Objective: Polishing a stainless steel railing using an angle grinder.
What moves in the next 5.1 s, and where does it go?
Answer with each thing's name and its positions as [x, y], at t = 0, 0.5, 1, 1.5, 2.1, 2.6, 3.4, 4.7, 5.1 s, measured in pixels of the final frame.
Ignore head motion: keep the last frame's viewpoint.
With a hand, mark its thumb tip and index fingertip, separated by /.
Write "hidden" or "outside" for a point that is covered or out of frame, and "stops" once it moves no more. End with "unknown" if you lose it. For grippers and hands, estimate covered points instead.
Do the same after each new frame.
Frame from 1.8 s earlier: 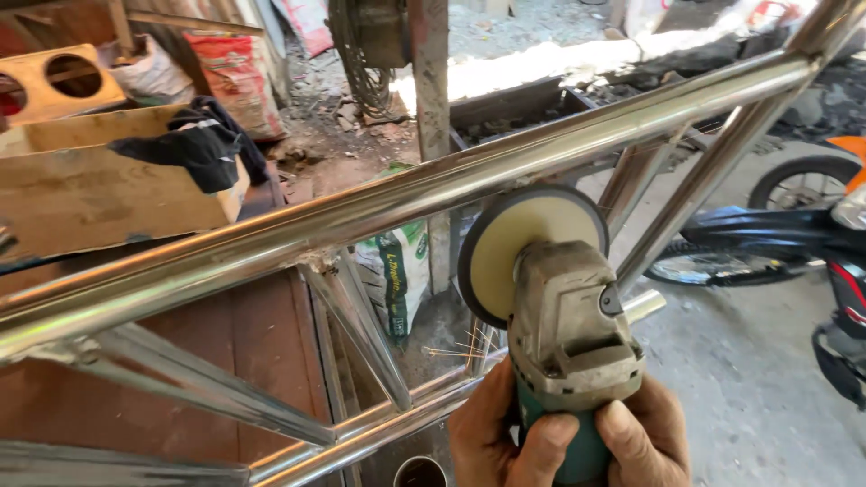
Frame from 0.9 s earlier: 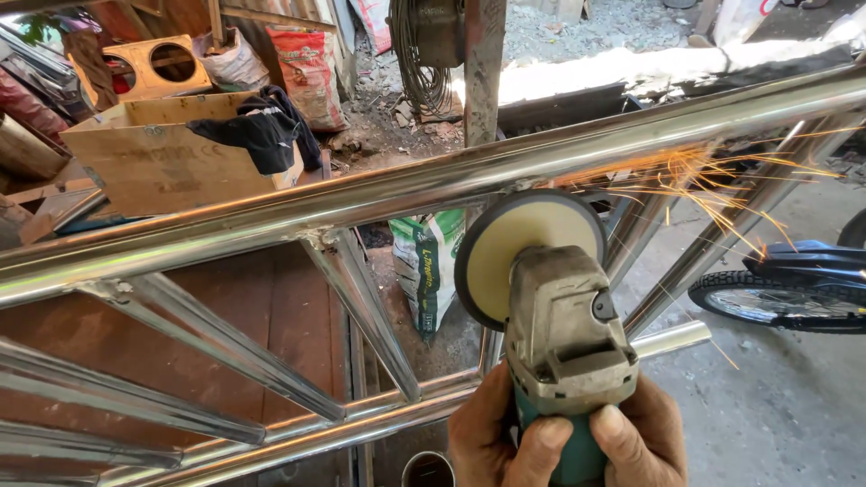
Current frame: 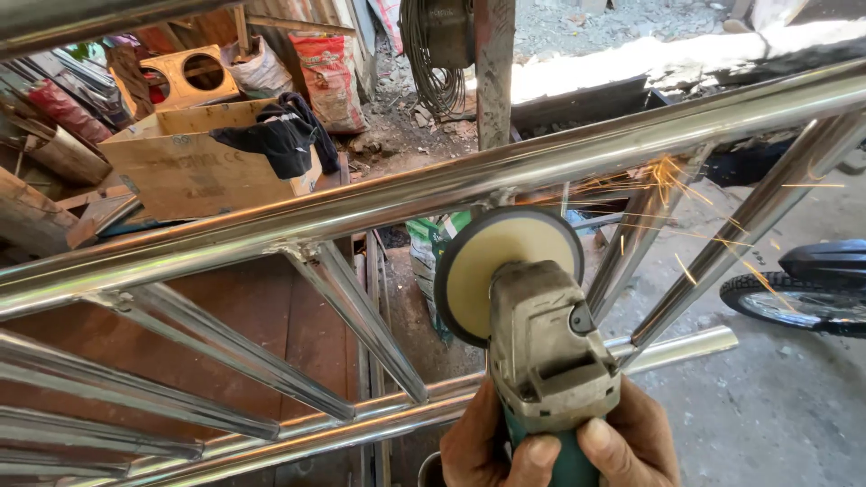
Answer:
teal angle grinder with polishing disc: [544, 341] [576, 325] [562, 341] [544, 347] [525, 349] [503, 350] [533, 355] [559, 354] [574, 342]
left hand: [545, 447]/[529, 358] [554, 423]/[573, 353] [493, 426]/[534, 362] [463, 421]/[509, 361] [426, 411]/[483, 363] [409, 411]/[472, 365] [422, 412]/[487, 366] [484, 426]/[530, 371] [503, 414]/[540, 353]
right hand: [595, 441]/[582, 368] [607, 426]/[598, 350] [599, 448]/[618, 404] [558, 451]/[596, 415] [544, 453]/[573, 395] [507, 445]/[533, 375] [552, 461]/[581, 401] [568, 451]/[580, 384] [582, 436]/[589, 376]

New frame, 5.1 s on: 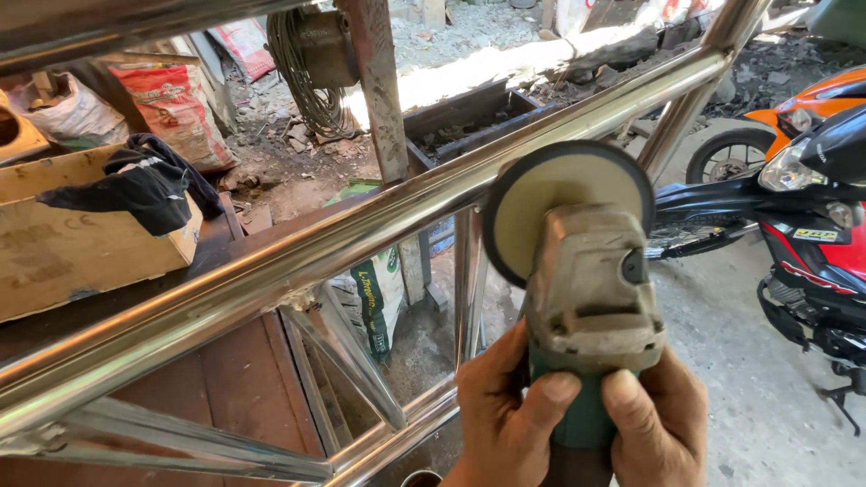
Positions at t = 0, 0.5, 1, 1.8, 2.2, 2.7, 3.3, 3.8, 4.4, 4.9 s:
teal angle grinder with polishing disc: [590, 295] [572, 294] [526, 303] [567, 267] [562, 268] [560, 266] [540, 279] [544, 268] stops
left hand: [569, 380]/[571, 314] [566, 387]/[565, 315] [592, 377]/[549, 313] [649, 313]/[592, 277] [647, 317]/[590, 280] [649, 315]/[594, 277] [659, 312]/[605, 273] [670, 296]/[614, 262] [664, 295]/[613, 262] [672, 295]/[611, 262]
right hand: [618, 381]/[598, 327] [599, 386]/[584, 315] [582, 378]/[557, 322] [622, 306]/[560, 287] [620, 310]/[565, 294] [616, 307]/[561, 286] [589, 317]/[548, 299] [588, 297]/[549, 282] [582, 298]/[544, 286] [580, 300]/[542, 289]

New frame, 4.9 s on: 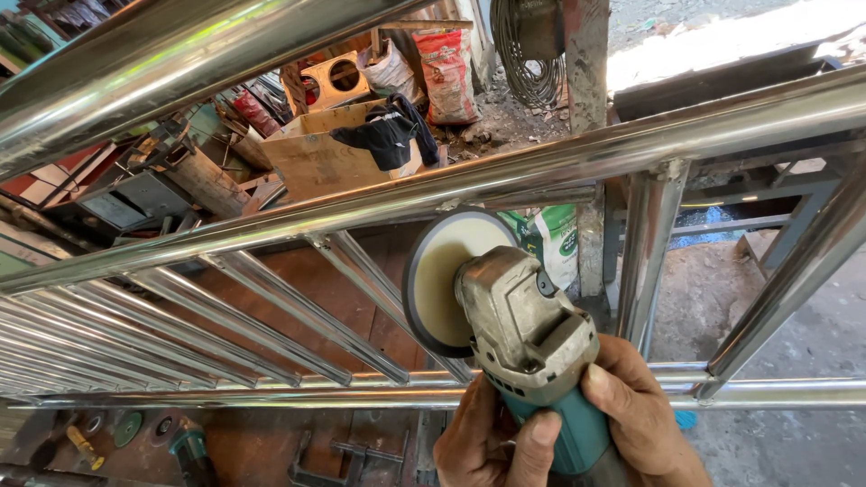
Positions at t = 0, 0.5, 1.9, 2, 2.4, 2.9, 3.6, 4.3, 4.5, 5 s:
teal angle grinder with polishing disc: [517, 326] [518, 323] [526, 319] [526, 319] [526, 321] [517, 324] [512, 327] [495, 342] [490, 339] [498, 346]
left hand: [548, 420]/[522, 354] [553, 416]/[521, 359] [561, 405]/[534, 361] [561, 410]/[535, 363] [553, 410]/[536, 369] [526, 418]/[514, 366] [491, 423]/[493, 369] [426, 434]/[457, 372] [416, 431]/[450, 371] [421, 432]/[456, 384]
right hand: [597, 380]/[572, 347] [597, 368]/[576, 340] [603, 341]/[577, 329] [602, 344]/[577, 333] [604, 350]/[578, 336] [600, 366]/[581, 342] [598, 382]/[583, 354] [580, 410]/[582, 375] [572, 415]/[584, 378] [575, 427]/[586, 390]

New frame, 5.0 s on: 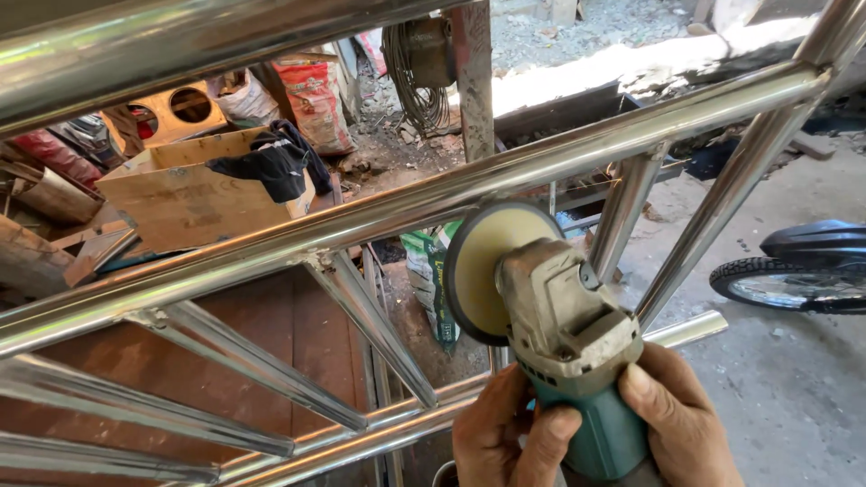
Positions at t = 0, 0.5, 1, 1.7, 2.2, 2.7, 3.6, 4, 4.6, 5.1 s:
teal angle grinder with polishing disc: [559, 321] [551, 302] [560, 299] [564, 304] [560, 325] [532, 345] [536, 352] [528, 345] [509, 363] [474, 360]
left hand: [565, 415]/[562, 360] [612, 383]/[578, 332] [652, 366]/[610, 326] [617, 389]/[593, 341] [547, 422]/[558, 369] [462, 427]/[499, 376] [446, 430]/[484, 396] [429, 416]/[473, 378] [399, 414]/[458, 386] [368, 396]/[438, 376]
right hand: [638, 378]/[620, 347] [615, 348]/[585, 326] [611, 331]/[573, 319] [633, 345]/[607, 321] [633, 391]/[621, 353] [597, 430]/[604, 383] [612, 436]/[611, 401] [593, 439]/[603, 403] [537, 467]/[567, 405] [467, 456]/[511, 391]

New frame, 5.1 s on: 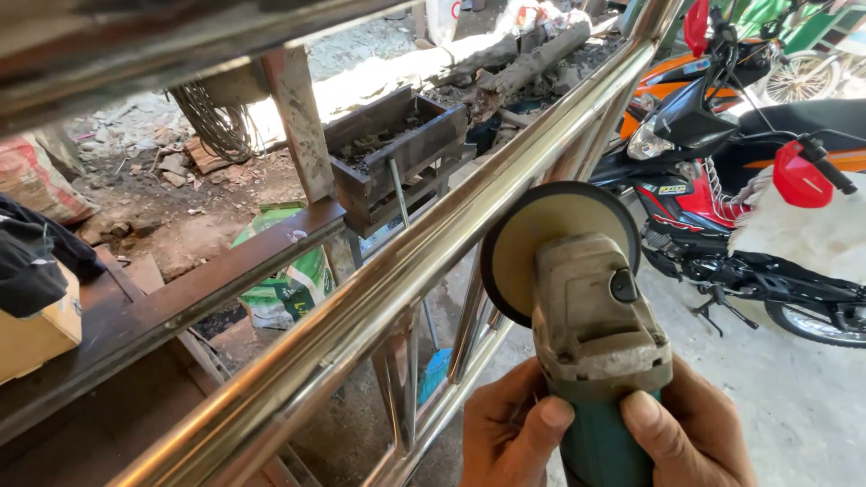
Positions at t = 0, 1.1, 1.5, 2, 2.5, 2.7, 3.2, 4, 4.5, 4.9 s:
teal angle grinder with polishing disc: [595, 318] [644, 207] [649, 200] [660, 206] [649, 228] [645, 224] [642, 218] [645, 219] [643, 219] [657, 204]
left hand: [560, 408]/[579, 351] [680, 238]/[655, 229] [696, 238]/[655, 208] [709, 241]/[673, 213] [681, 267]/[652, 241] [671, 267]/[649, 249] [659, 265]/[637, 239] [661, 265]/[642, 236] [659, 268]/[642, 236] [698, 240]/[666, 215]
right hand: [634, 410]/[603, 338] [658, 262]/[629, 238] [675, 260]/[636, 230] [682, 266]/[647, 240] [660, 295]/[633, 260] [659, 282]/[627, 255] [659, 274]/[629, 244] [661, 276]/[632, 246] [657, 282]/[632, 244] [678, 264]/[642, 239]

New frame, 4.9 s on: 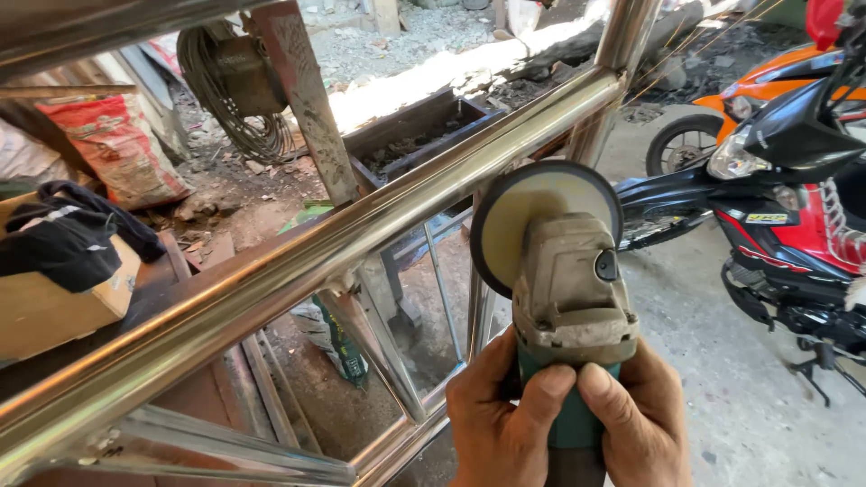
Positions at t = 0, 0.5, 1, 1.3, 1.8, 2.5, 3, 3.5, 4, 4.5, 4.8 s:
teal angle grinder with polishing disc: [568, 298] [599, 253] [584, 233] [601, 222] [591, 232] [601, 263] [585, 286] [570, 300] [568, 304] [558, 317] [555, 321]
left hand: [563, 374]/[562, 319] [646, 323]/[606, 267] [661, 287]/[610, 247] [670, 285]/[613, 239] [670, 289]/[611, 249] [641, 348]/[612, 298] [582, 367]/[579, 320] [543, 385]/[556, 349] [529, 396]/[545, 353] [524, 403]/[537, 351] [521, 408]/[539, 355]
right hand: [590, 376]/[569, 327] [638, 333]/[602, 290] [631, 307]/[595, 259] [643, 289]/[593, 252] [641, 304]/[597, 257] [644, 345]/[599, 294] [610, 365]/[582, 316] [586, 387]/[572, 332] [580, 396]/[566, 340] [570, 405]/[562, 346] [567, 412]/[559, 351]

